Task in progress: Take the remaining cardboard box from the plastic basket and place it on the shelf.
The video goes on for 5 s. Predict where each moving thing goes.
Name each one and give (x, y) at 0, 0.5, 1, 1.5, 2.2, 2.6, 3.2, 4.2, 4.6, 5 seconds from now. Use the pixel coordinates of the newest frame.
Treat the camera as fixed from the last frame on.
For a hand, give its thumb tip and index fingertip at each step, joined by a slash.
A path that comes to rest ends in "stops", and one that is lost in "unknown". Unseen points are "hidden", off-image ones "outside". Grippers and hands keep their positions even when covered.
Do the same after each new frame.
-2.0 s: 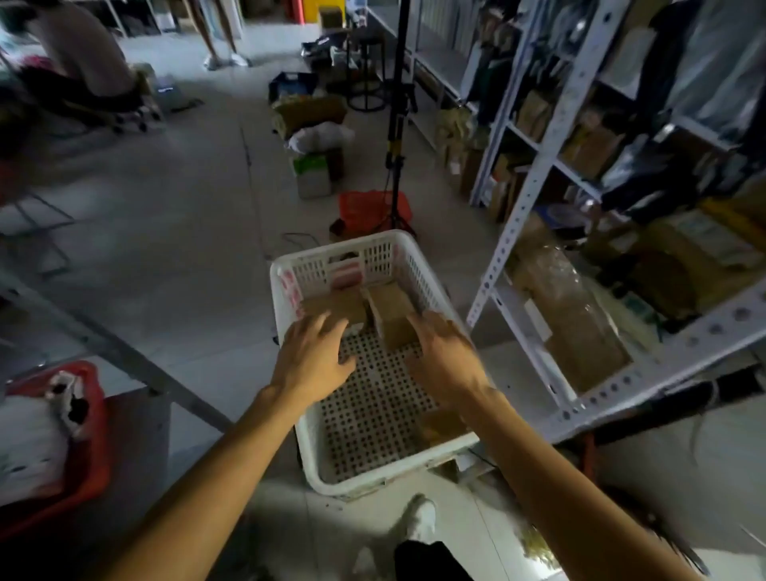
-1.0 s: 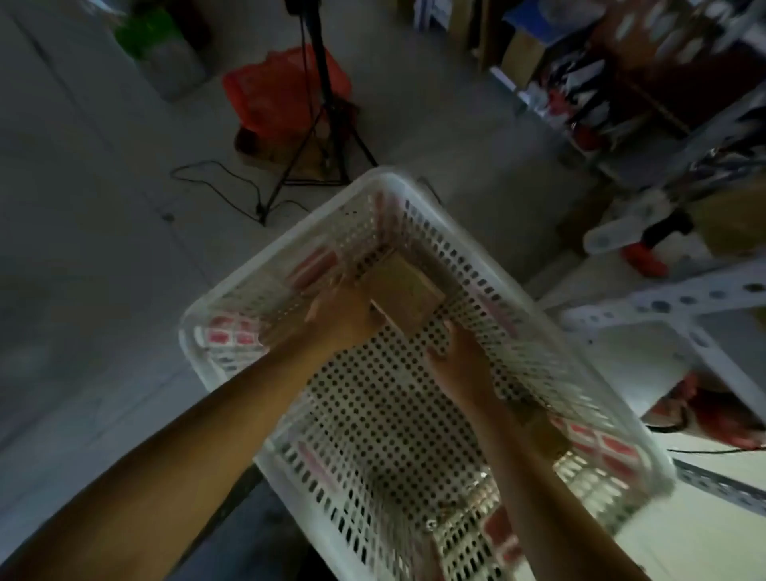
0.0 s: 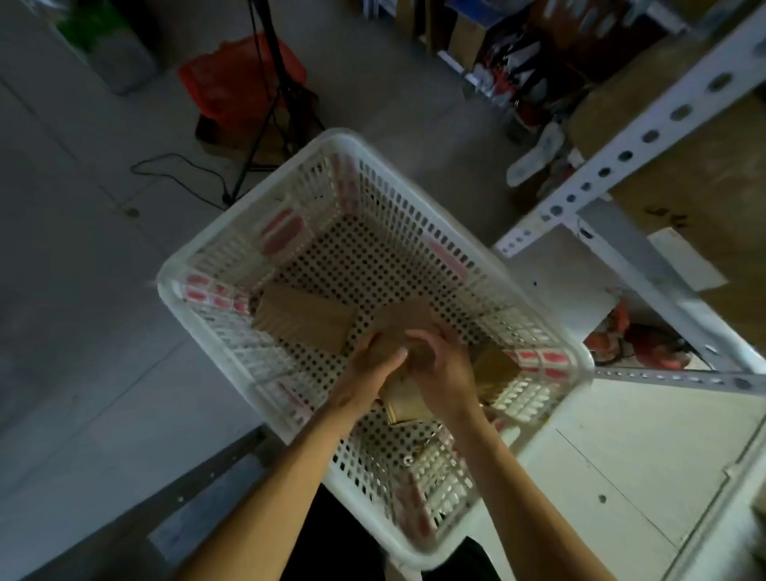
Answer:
cardboard box with A-1 shipping label: (405, 357) (454, 434) (499, 501) outside outside hidden hidden hidden hidden hidden
left hand: (406, 350)/(382, 326) (488, 467)/(418, 448) outside/(482, 518) outside outside outside unknown
right hand: (409, 359)/(407, 334) (484, 498)/(470, 446) (566, 549)/(558, 441) outside/(709, 530) outside outside unknown

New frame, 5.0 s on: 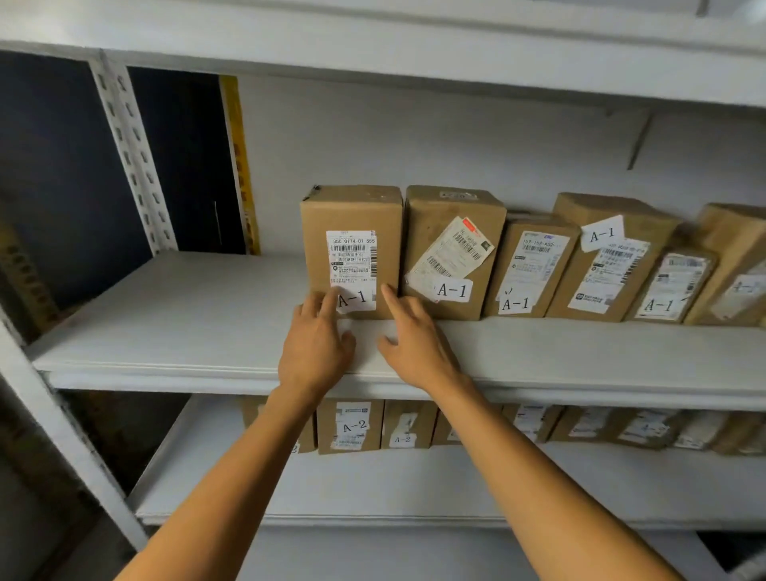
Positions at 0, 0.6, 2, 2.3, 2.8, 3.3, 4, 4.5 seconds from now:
left hand: (347, 333)/(339, 290) (609, 374)/(603, 331) unknown
right hand: (382, 335)/(387, 282) (664, 385)/(676, 341) unknown

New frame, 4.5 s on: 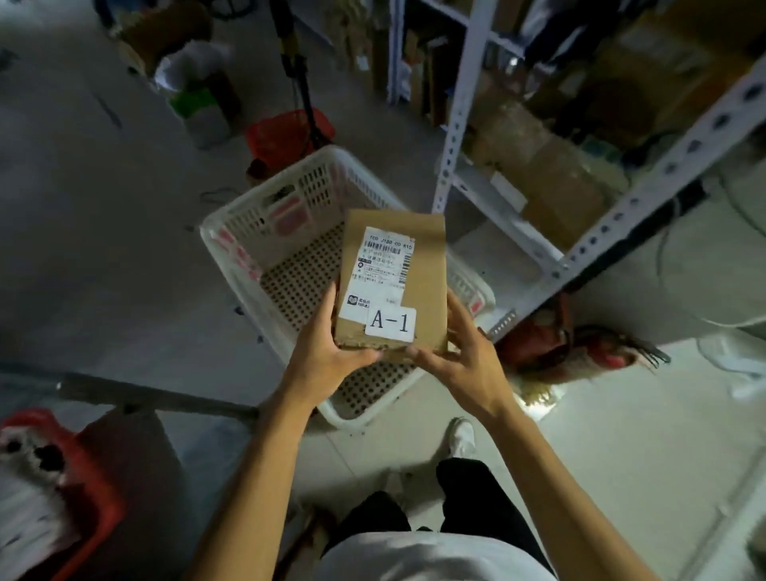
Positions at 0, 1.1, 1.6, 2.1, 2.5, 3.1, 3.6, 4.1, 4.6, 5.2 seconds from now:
cardboard box with separate A-1 sticker: (393, 283) outside hidden hidden hidden hidden hidden hidden hidden hidden
left hand: (383, 356)/(346, 275) outside unknown
right hand: (406, 350)/(437, 281) outside unknown

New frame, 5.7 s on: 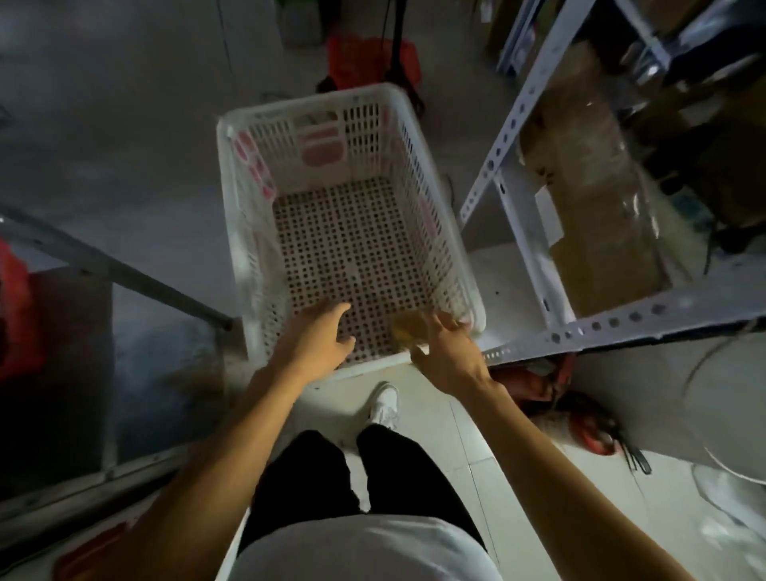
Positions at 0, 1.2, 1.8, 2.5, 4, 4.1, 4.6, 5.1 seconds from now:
small cardboard box labelled A-1: (409, 328) (372, 253) (282, 214) (394, 452) hidden hidden hidden hidden
left hand: (354, 335)/(347, 300) (371, 252)/(354, 264) (262, 197)/(245, 205) (364, 401)/(422, 328) unknown
right hand: (414, 348)/(420, 313) (375, 251)/(366, 226) (257, 274)/(249, 207) (404, 498)/(462, 420) unknown

